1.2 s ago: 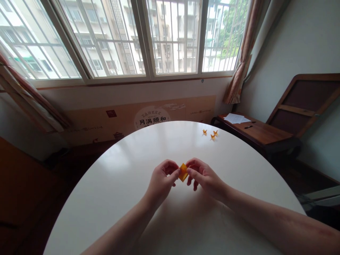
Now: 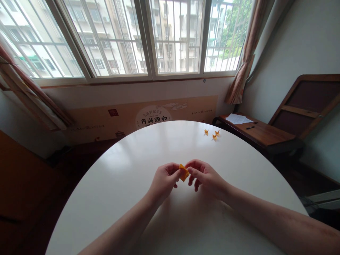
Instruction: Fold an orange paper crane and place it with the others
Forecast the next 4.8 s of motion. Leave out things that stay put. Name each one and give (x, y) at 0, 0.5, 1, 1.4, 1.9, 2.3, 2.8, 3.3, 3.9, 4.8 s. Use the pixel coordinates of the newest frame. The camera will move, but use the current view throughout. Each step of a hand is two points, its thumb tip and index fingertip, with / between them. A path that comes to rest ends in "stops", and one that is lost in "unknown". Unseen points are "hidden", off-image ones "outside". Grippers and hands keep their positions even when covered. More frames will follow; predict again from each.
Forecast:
partly folded orange paper: (184, 173) (184, 173) (183, 173) (184, 173) (183, 173) (184, 175) (184, 180) (185, 174) (187, 170) (188, 172)
right hand: (187, 169)/(185, 170) (187, 172)/(187, 170) (186, 172)/(186, 172) (185, 171)/(185, 173) (183, 173)/(181, 176) (184, 173)/(183, 177) (182, 177)/(183, 180) (183, 180)/(186, 173) (188, 171)/(188, 165) (189, 173)/(186, 165)

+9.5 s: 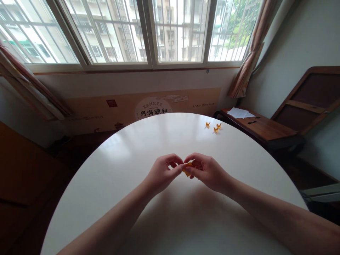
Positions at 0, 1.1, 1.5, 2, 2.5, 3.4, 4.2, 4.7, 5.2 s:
left hand: (185, 165)/(184, 168) (181, 172)/(179, 177) (187, 170)/(183, 171) (188, 172)/(185, 175) (182, 172)/(182, 171) (189, 165)/(186, 174) (187, 166)/(185, 170) (188, 164)/(185, 168) (189, 166)/(185, 173)
right hand: (185, 169)/(184, 164) (189, 172)/(186, 166) (191, 167)/(189, 160) (190, 171)/(184, 160) (191, 172)/(185, 157) (188, 171)/(184, 157) (187, 166)/(187, 169) (187, 167)/(187, 170) (187, 166)/(191, 171)

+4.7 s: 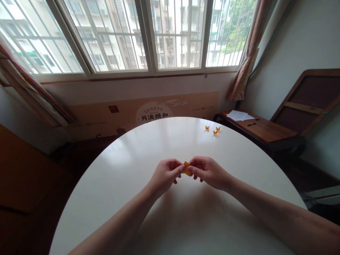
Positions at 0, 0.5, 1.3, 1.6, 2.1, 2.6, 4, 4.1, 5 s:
partly folded orange paper: (187, 169) (188, 168) (186, 167) (187, 166) (186, 166) (188, 165) (190, 167) (189, 168) (191, 174)
left hand: (188, 166)/(185, 171) (189, 168)/(186, 176) (186, 167)/(183, 173) (187, 165)/(185, 171) (190, 169)/(185, 176) (190, 172)/(187, 177) (188, 166)/(187, 171) (189, 167)/(188, 170) (184, 174)/(183, 178)
right hand: (188, 169)/(188, 172) (188, 169)/(192, 174) (190, 165)/(189, 163) (189, 170)/(188, 169) (188, 168)/(188, 170) (188, 163)/(192, 169) (190, 165)/(189, 164) (189, 165)/(189, 166) (189, 171)/(190, 172)

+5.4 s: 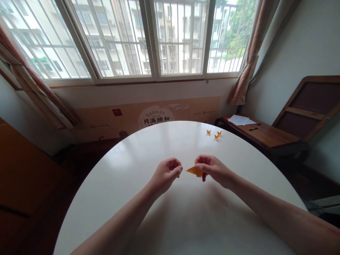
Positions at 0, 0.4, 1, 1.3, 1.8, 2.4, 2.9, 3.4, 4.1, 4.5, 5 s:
partly folded orange paper: (195, 171) (193, 171) (192, 174) (193, 174) (195, 168) (194, 171) (190, 168) (190, 167) (189, 172) (188, 173) (189, 179)
left hand: (183, 168)/(182, 172) (191, 176)/(189, 179) (189, 182)/(188, 184) (188, 184)/(189, 185) (185, 175)/(182, 176) (189, 165)/(190, 175) (187, 168)/(186, 170) (186, 168)/(186, 170) (189, 170)/(186, 162) (188, 172)/(185, 165) (189, 179)/(187, 165)
right hand: (194, 166)/(196, 169) (191, 177)/(190, 174) (192, 182)/(190, 182) (194, 184)/(192, 184) (196, 175)/(193, 175) (197, 167)/(195, 168) (197, 161)/(193, 159) (191, 169)/(192, 169) (193, 173)/(193, 176) (198, 169)/(190, 169) (196, 172)/(188, 170)

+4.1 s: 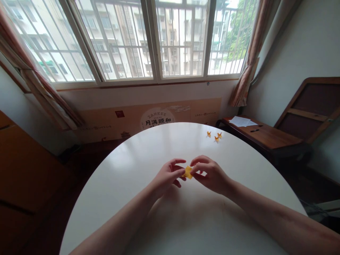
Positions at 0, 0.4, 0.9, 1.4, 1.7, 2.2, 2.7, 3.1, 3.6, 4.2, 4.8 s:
partly folded orange paper: (188, 172) (187, 173) (188, 179) (186, 179) (184, 181) (186, 184) (192, 187) (194, 190) (193, 190) (193, 194) (194, 195)
left hand: (188, 170)/(186, 163) (187, 172)/(185, 165) (188, 179)/(187, 166) (188, 177)/(185, 164) (187, 177)/(185, 165) (180, 180)/(186, 184) (185, 190)/(194, 193) (185, 204)/(198, 202) (185, 206)/(196, 203) (185, 213)/(198, 204) (185, 216)/(199, 207)
right hand: (192, 173)/(192, 176) (197, 170)/(189, 170) (196, 172)/(187, 170) (192, 179)/(186, 177) (189, 182)/(187, 183) (190, 187)/(190, 188) (196, 192)/(193, 191) (198, 194)/(196, 193) (198, 193)/(196, 194) (199, 194)/(196, 197) (199, 196)/(197, 200)

